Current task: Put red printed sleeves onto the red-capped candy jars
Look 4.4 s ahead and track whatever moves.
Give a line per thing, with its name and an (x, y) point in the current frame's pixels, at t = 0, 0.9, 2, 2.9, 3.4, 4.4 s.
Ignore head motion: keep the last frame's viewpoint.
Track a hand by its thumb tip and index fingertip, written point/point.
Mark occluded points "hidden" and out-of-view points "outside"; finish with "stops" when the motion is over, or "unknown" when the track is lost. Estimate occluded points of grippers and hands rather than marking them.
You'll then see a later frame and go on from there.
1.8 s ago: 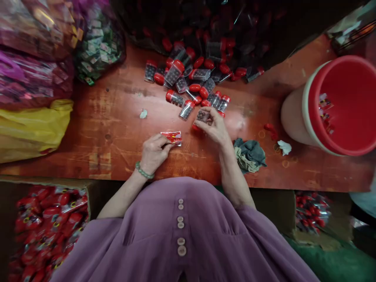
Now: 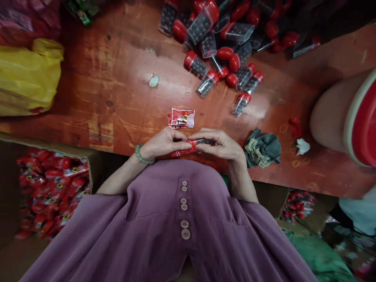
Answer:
red-capped candy jar: (201, 143) (202, 142) (196, 125) (195, 116) (186, 111) (186, 114)
red printed sleeve: (182, 150) (183, 146) (176, 119) (179, 99) (168, 90) (167, 89)
left hand: (194, 147)/(191, 149) (192, 144)/(195, 146) (185, 124)/(185, 125) (189, 110)/(187, 117) (180, 102)/(180, 107) (185, 101)/(186, 105)
right hand: (196, 148)/(186, 140) (197, 146)/(191, 138) (191, 122)/(189, 118) (195, 117)/(195, 106) (187, 117)/(185, 98) (182, 119)/(183, 112)

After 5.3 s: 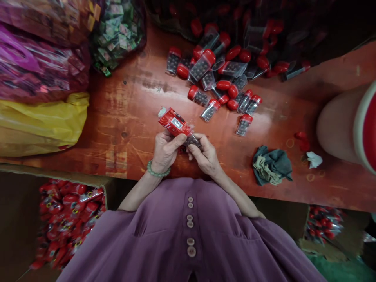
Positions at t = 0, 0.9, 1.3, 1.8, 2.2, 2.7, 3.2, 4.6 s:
red-capped candy jar: (192, 139) (193, 134) (192, 136) (186, 136) (189, 139) (177, 146) hidden hidden
red printed sleeve: (175, 124) (177, 120) (178, 121) (171, 123) (182, 133) (172, 146) hidden hidden
left hand: (188, 133)/(188, 129) (192, 130)/(197, 132) (188, 128)/(190, 130) (184, 129)/(189, 130) (193, 139)/(197, 140) (184, 156)/(187, 154) (76, 213)/(56, 198) (195, 146)/(194, 147)
right hand: (189, 145)/(187, 140) (191, 139)/(188, 137) (189, 142)/(187, 138) (188, 143)/(186, 136) (190, 146)/(195, 144) (177, 165)/(187, 155) (186, 149)/(185, 137) (203, 107)/(218, 100)

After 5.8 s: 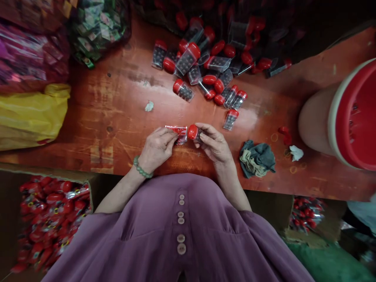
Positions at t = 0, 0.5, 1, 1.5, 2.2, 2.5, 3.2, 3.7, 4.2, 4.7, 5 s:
red-capped candy jar: (197, 134) (196, 136) (191, 148) (190, 153) (184, 146) (182, 139) (178, 135) (173, 135) (178, 131) (174, 128) (174, 131)
red printed sleeve: (177, 134) (176, 141) (173, 148) (177, 154) (169, 142) (165, 129) (159, 123) (156, 120) (167, 117) (163, 116) (161, 115)
left hand: (177, 137)/(181, 137) (181, 145)/(180, 145) (181, 151)/(180, 151) (183, 153)/(184, 153) (173, 146)/(176, 135) (175, 142)/(176, 142) (172, 132)/(173, 132) (168, 128)/(171, 129) (175, 127)/(178, 131) (173, 127)/(177, 132) (167, 124)/(173, 130)
right hand: (199, 135)/(195, 125) (199, 140)/(196, 129) (196, 151)/(187, 143) (192, 154)/(180, 151) (188, 148)/(180, 140) (181, 143)/(179, 129) (178, 143)/(177, 128) (177, 141)/(171, 125) (178, 139)/(177, 121) (176, 137)/(174, 123) (173, 138)/(174, 125)

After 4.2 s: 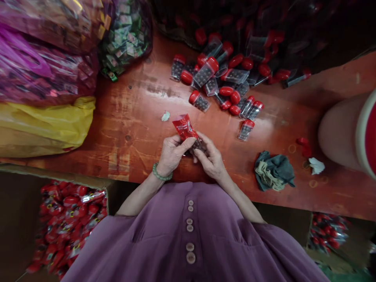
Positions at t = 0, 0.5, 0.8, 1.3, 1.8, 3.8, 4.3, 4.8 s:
red printed sleeve: (185, 128) (182, 127) (181, 127) (182, 136) (183, 143) hidden hidden hidden
crumpled grey-green cloth: (274, 172) (274, 172) (274, 172) (274, 172) (274, 172) (267, 165) (267, 167) (271, 170)
left hand: (193, 139)/(195, 142) (192, 140)/(194, 143) (188, 137)/(191, 141) (191, 144)/(191, 142) (194, 154)/(195, 159) (224, 180)/(230, 169) (263, 169)/(256, 166) (236, 165)/(241, 160)
right hand: (195, 150)/(194, 132) (194, 148)/(192, 135) (191, 149)/(191, 136) (191, 154)/(193, 143) (192, 158)/(198, 150) (268, 176)/(263, 170) (273, 175)/(271, 174) (256, 139)/(260, 135)

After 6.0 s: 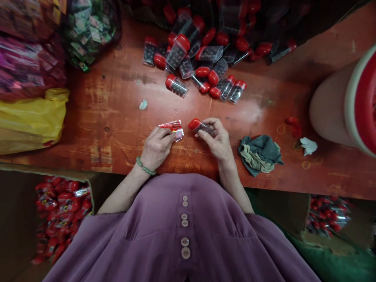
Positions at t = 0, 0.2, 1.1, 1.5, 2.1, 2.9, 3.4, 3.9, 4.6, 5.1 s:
red-capped candy jar: (201, 128) (188, 131) (189, 129) (196, 130) (195, 132) (191, 126) (182, 131) (181, 136) (178, 134) (183, 132)
red printed sleeve: (172, 129) (173, 131) (174, 131) (172, 131) (168, 131) (158, 138) (158, 143) (164, 150) (158, 141) (163, 142)
left hand: (174, 137)/(178, 136) (176, 136)/(176, 135) (174, 133)/(174, 137) (169, 133)/(169, 136) (163, 133)/(167, 131) (153, 130)/(148, 144) (161, 139)/(155, 149) (166, 149)/(167, 154) (168, 148)/(162, 149) (170, 147)/(165, 144)
right hand: (197, 130)/(201, 124) (190, 135)/(187, 131) (189, 133)/(185, 129) (194, 134)/(194, 127) (193, 136)/(197, 129) (189, 132)/(191, 126) (165, 138)/(166, 130) (160, 142)/(172, 142) (163, 143)/(162, 135) (178, 133)/(176, 128)

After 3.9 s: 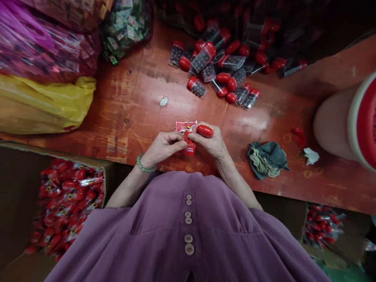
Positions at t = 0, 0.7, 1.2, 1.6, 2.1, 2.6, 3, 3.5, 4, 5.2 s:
red-capped candy jar: (204, 132) (201, 131) (209, 128) (203, 135) (199, 140) (212, 128) (197, 138) (200, 137) (205, 131) (197, 141)
red printed sleeve: (189, 143) (183, 135) (185, 137) (186, 138) (183, 148) (182, 146) (182, 147) (185, 145) (183, 139) (180, 142)
left hand: (190, 143)/(186, 149) (189, 143)/(182, 144) (190, 142)/(184, 139) (188, 141)/(188, 141) (188, 146)/(189, 153) (185, 137)/(186, 142) (187, 133)/(188, 140) (186, 144)/(187, 147) (188, 143)/(183, 140) (187, 146)/(189, 136)
right hand: (186, 136)/(192, 138) (186, 137)/(185, 130) (205, 129)/(200, 125) (196, 138)/(188, 130) (192, 144)/(184, 140) (202, 137)/(203, 131) (186, 140)/(197, 137) (187, 138)/(198, 135) (201, 138)/(195, 126) (192, 149)/(190, 144)

